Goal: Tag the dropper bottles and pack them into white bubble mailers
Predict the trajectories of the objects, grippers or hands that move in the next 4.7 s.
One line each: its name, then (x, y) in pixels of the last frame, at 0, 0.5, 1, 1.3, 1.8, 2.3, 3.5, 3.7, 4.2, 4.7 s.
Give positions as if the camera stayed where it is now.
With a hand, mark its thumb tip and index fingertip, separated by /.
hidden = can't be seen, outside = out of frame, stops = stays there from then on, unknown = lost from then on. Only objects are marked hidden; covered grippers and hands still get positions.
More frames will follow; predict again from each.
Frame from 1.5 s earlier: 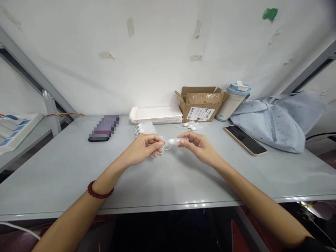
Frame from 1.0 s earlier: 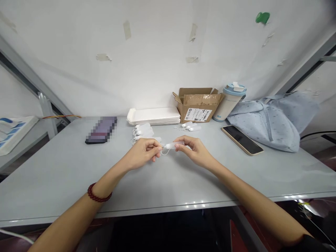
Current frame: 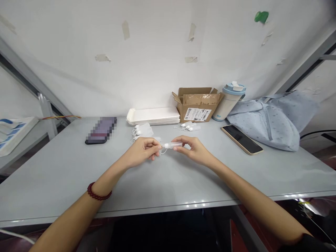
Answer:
small dropper bottle with white cap: (173, 145) (153, 141) (153, 140) (157, 137) stops
small dropper bottle with white cap: (191, 127) hidden hidden hidden (196, 130) (196, 134) (174, 147) stops
left hand: (163, 147)/(161, 152) (145, 141)/(141, 148) (143, 145)/(138, 152) (142, 141)/(137, 149) (144, 140)/(139, 149) (145, 140)/(141, 149) (168, 145)/(167, 152) (165, 142)/(164, 153) (165, 145)/(166, 152) (166, 146)/(167, 153)
right hand: (174, 147)/(172, 144) (187, 136)/(184, 132) (191, 137)/(187, 132) (193, 137)/(189, 130) (197, 134)/(192, 129) (197, 135)/(193, 134) (173, 147)/(170, 147) stops

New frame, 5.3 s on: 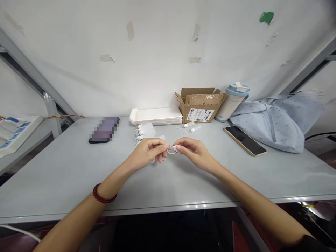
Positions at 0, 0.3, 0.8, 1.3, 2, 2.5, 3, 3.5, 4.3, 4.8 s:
small dropper bottle with white cap: (178, 148) (178, 147) (179, 148) (178, 149) (177, 148) (177, 144) (176, 146) (172, 142) (156, 135) (156, 135)
left hand: (169, 146)/(170, 153) (169, 146)/(170, 153) (168, 146)/(170, 153) (169, 148)/(169, 156) (167, 146)/(168, 153) (166, 143)/(164, 152) (168, 146)/(165, 154) (163, 140)/(159, 148) (144, 132)/(143, 138) (144, 131)/(144, 135)
right hand: (177, 147)/(173, 148) (177, 147)/(173, 148) (177, 147)/(173, 148) (176, 148)/(173, 149) (174, 148)/(172, 148) (176, 146)/(174, 145) (176, 149)/(174, 148) (177, 144)/(177, 143) (195, 135)/(189, 131) (201, 134)/(196, 132)

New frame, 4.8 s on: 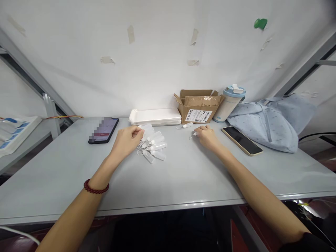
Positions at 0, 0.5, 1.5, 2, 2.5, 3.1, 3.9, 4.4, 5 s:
small dropper bottle with white cap: (197, 134) (181, 143) (183, 147) (180, 151) (180, 154) (179, 159) (180, 151) stops
left hand: (144, 132)/(144, 136) (165, 143)/(165, 141) (164, 145)/(164, 144) (168, 149)/(167, 151) (167, 153)/(167, 155) (167, 159)/(168, 163) (168, 152)/(168, 154) stops
right hand: (199, 135)/(194, 132) (178, 145)/(176, 144) (176, 147)/(174, 148) (175, 152)/(171, 153) (176, 156)/(171, 157) (177, 162)/(171, 162) (177, 154)/(172, 155) (176, 155)/(170, 155) (174, 155)/(169, 156)

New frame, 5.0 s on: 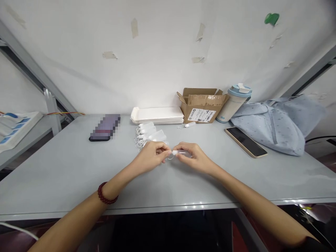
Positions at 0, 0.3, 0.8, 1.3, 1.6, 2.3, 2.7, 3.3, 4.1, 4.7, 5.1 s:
small dropper bottle with white cap: (181, 153) (183, 150) (182, 149) (175, 145) (169, 149) (169, 149) (169, 149) hidden hidden hidden hidden
small dropper bottle with white cap: (190, 125) (190, 125) (190, 125) (190, 125) (190, 125) (192, 127) (194, 132) (183, 143) (184, 147) stops
left hand: (171, 153)/(170, 157) (168, 143)/(168, 151) (171, 147)/(168, 153) (163, 145)/(162, 150) (160, 145)/(160, 149) (160, 142)/(160, 145) (161, 142)/(161, 145) (167, 145)/(168, 142) (172, 146)/(172, 150) (172, 145)/(171, 153) (171, 145)/(171, 153)
right hand: (176, 155)/(171, 155) (177, 150)/(174, 152) (177, 151)/(173, 150) (178, 148)/(176, 143) (180, 146)/(177, 143) (194, 129)/(190, 127) (194, 134)/(194, 132) (184, 140)/(180, 144) (184, 140)/(181, 149) stops

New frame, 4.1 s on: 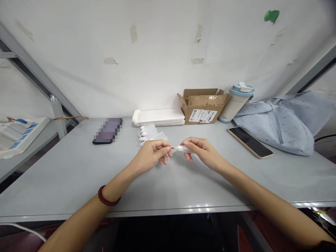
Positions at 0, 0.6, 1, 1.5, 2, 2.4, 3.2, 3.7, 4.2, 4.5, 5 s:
small dropper bottle with white cap: (184, 149) (185, 149) (185, 149) (185, 150) (183, 153) (183, 153) (183, 153) (183, 154) (181, 148) (179, 148) (174, 145)
left hand: (172, 148)/(173, 152) (173, 147)/(172, 155) (172, 147)/(172, 155) (174, 149)/(173, 154) (174, 152)/(174, 158) (174, 152)/(176, 156) (174, 152)/(174, 159) (175, 153)/(175, 161) (170, 145)/(169, 156) (171, 146)/(168, 156) (168, 147)/(161, 156)
right hand: (184, 142)/(182, 151) (184, 142)/(185, 152) (184, 142)/(185, 152) (182, 142)/(185, 153) (181, 146)/(178, 155) (181, 145)/(178, 154) (182, 144)/(178, 153) (181, 145)/(178, 154) (182, 143)/(180, 150) (179, 147)/(178, 144) (181, 145)/(179, 142)

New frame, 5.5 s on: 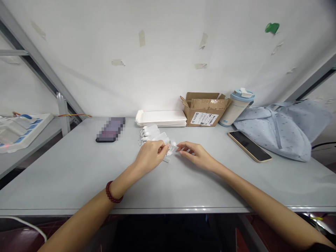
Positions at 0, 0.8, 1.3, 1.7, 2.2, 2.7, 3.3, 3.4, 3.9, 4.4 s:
small dropper bottle with white cap: (174, 146) (174, 146) (174, 146) (174, 146) (174, 146) (174, 146) (174, 146) (174, 146) (173, 137) hidden
white bubble mailer: (161, 116) (161, 116) (160, 117) (162, 121) (199, 145) (206, 142) (211, 141) (212, 142) (215, 143) (208, 143)
left hand: (169, 145)/(161, 155) (167, 144)/(159, 154) (163, 137)/(156, 149) (137, 116)/(144, 123) (170, 143)/(173, 141) (168, 140)/(168, 145) (170, 150)/(170, 150) (169, 148)/(169, 151) (166, 137)/(164, 140) (169, 140)/(168, 142)
right hand: (180, 151)/(175, 148) (179, 124)/(175, 123) (177, 121)/(176, 123) (188, 126)/(186, 131) (182, 158)/(180, 132) (187, 146)/(188, 128) (190, 140)/(190, 128) (191, 140)/(190, 128) (195, 140)/(192, 128) (188, 144)/(186, 131)

